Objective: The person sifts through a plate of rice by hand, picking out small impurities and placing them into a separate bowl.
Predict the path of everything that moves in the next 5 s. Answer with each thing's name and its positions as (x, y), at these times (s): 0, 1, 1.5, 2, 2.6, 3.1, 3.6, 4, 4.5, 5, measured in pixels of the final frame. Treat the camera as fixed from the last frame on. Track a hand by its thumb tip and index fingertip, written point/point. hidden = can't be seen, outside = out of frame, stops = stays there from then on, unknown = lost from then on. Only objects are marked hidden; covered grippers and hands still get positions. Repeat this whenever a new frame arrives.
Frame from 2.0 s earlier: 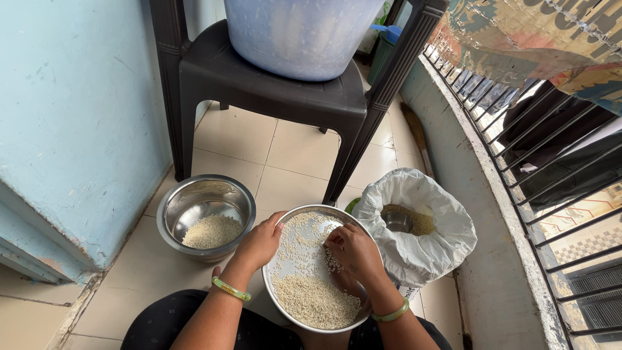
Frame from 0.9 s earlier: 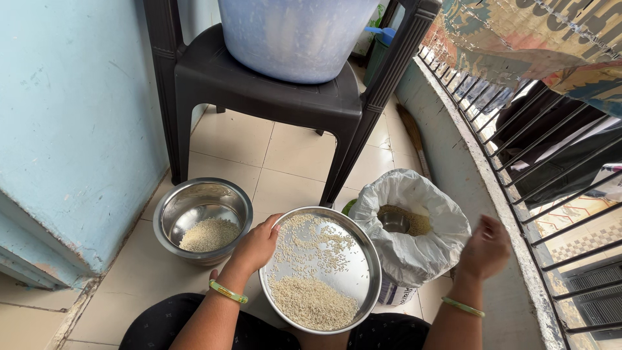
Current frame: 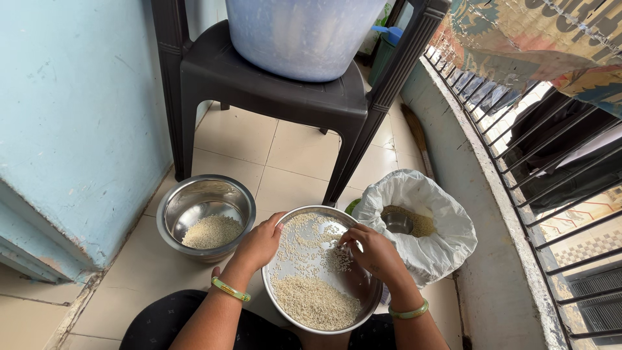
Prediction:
right hand: (349, 244)/(342, 243) (343, 249)/(345, 245) (456, 213)/(454, 206) (396, 214)/(396, 203) (327, 257)/(308, 246) (326, 257)/(306, 249) (329, 251)/(321, 250) (324, 253)/(324, 249) (437, 207)/(432, 208) (367, 219)/(363, 210)

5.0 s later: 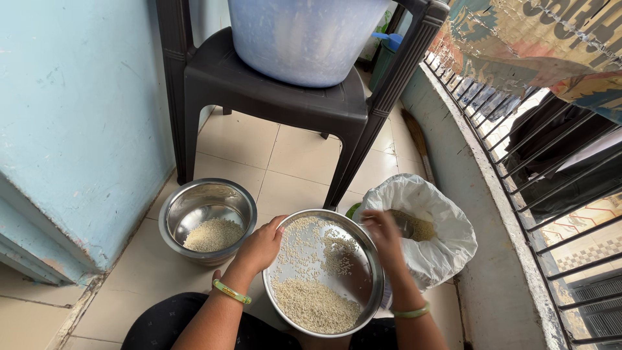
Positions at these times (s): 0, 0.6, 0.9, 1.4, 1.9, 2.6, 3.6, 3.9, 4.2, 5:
round steel plate of rice: (323, 273) (323, 271) (323, 270) (310, 250) (307, 243) (300, 241) (297, 239) (325, 241) (292, 236) (328, 239)
left hand: (281, 229)/(285, 217) (283, 224)/(286, 214) (284, 223)/(288, 215) (257, 217)/(264, 209) (250, 217)/(258, 208) (241, 209)/(258, 201) (226, 202)/(253, 198) (263, 216)/(282, 207) (217, 201)/(247, 195) (269, 217)/(283, 204)
right hand: (367, 223)/(364, 213) (319, 242)/(306, 218) (314, 261)/(297, 250) (360, 261)/(374, 233) (374, 246)/(366, 242) (362, 247)/(355, 233) (363, 244)/(359, 230) (384, 240)/(371, 229) (354, 243)/(352, 229) (387, 235)/(373, 226)

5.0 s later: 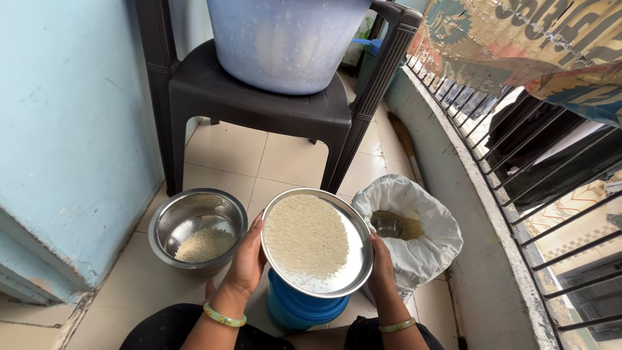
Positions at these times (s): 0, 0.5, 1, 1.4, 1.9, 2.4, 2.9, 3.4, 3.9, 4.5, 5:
round steel plate of rice: (317, 243) (306, 243) (297, 243) (284, 243) (293, 241) (308, 254) stops
left hand: (256, 223)/(271, 211) (241, 215)/(266, 208) (218, 210)/(255, 204) (208, 210)/(241, 208) (221, 212)/(245, 208) (253, 223)/(262, 215) (258, 226)/(267, 218) stops
right hand: (373, 236)/(361, 228) (362, 240)/(355, 229) (352, 245)/(347, 234) (343, 247)/(344, 234) (350, 245)/(351, 231) (364, 245)/(364, 243) (339, 291)/(328, 288) (306, 287)/(287, 278) (344, 284)/(333, 289) (349, 247)/(340, 234) (323, 263)/(305, 245)

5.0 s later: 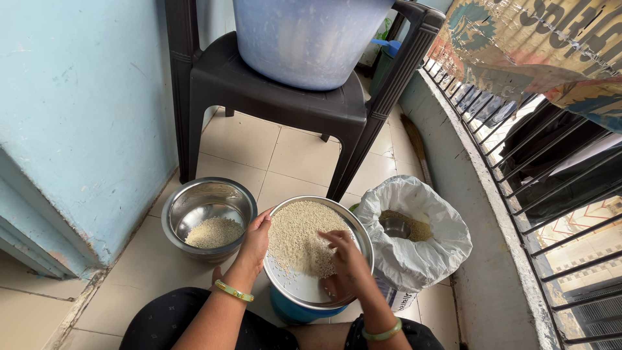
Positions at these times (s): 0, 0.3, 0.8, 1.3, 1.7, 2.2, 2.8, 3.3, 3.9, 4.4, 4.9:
right hand: (331, 258)/(314, 239) (353, 256)/(344, 244) (337, 247)/(340, 223) (304, 286)/(289, 272) (338, 242)/(331, 234) (351, 254)/(343, 245) (335, 265)/(324, 258) (355, 241)/(345, 231) (359, 241)/(350, 228) (355, 247)/(346, 239) (352, 245)/(347, 240)

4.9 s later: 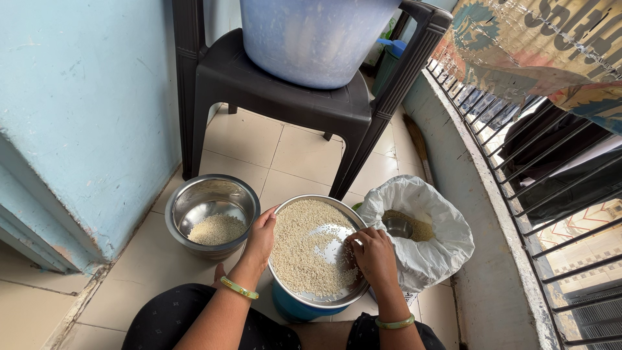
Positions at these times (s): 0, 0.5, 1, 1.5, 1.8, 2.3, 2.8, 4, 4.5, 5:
round steel plate of rice: (322, 252) (320, 251) (321, 251) (321, 252) (320, 251) (321, 252) (323, 252) (318, 252) (308, 245) (311, 255)
right hand: (354, 243)/(349, 239) (350, 243)/(354, 243) (412, 226)/(405, 226) (420, 226)/(409, 224) (359, 234)/(352, 223) (351, 258)/(337, 252) (323, 267)/(308, 263) (364, 251)/(373, 232) (359, 256)/(360, 234) (370, 246)/(368, 241)

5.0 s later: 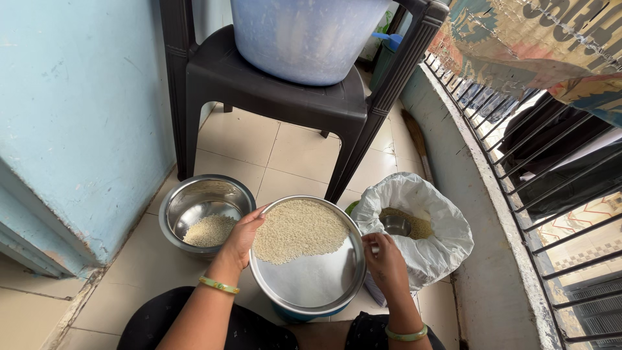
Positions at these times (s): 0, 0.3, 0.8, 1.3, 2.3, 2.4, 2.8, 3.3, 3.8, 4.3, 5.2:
right hand: (367, 246)/(365, 241) (342, 253)/(333, 247) (334, 266)/(323, 262) (345, 262)/(335, 260) (349, 257)/(342, 256) (355, 250)/(346, 246) (354, 248)/(349, 245) (347, 259)/(334, 259) (345, 256)/(331, 248) (334, 270)/(314, 262) (334, 258)/(317, 243)

